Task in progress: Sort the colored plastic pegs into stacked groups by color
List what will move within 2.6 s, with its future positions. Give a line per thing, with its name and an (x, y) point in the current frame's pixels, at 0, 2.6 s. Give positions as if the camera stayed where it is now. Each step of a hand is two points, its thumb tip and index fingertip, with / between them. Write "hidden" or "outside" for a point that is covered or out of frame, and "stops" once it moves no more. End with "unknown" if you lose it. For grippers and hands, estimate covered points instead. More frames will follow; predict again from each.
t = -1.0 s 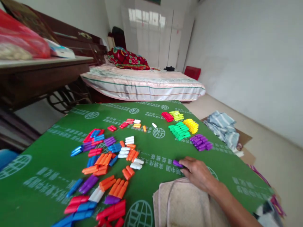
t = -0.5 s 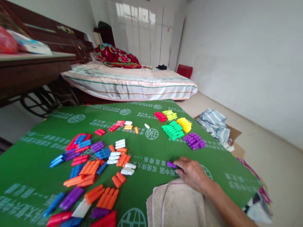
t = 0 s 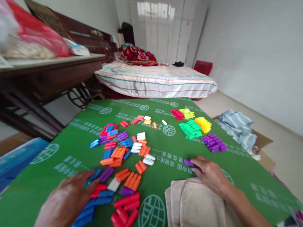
purple plastic pegs: (107, 174) (107, 148)
left hand: (103, 181)/(95, 173) (108, 153)/(114, 145)

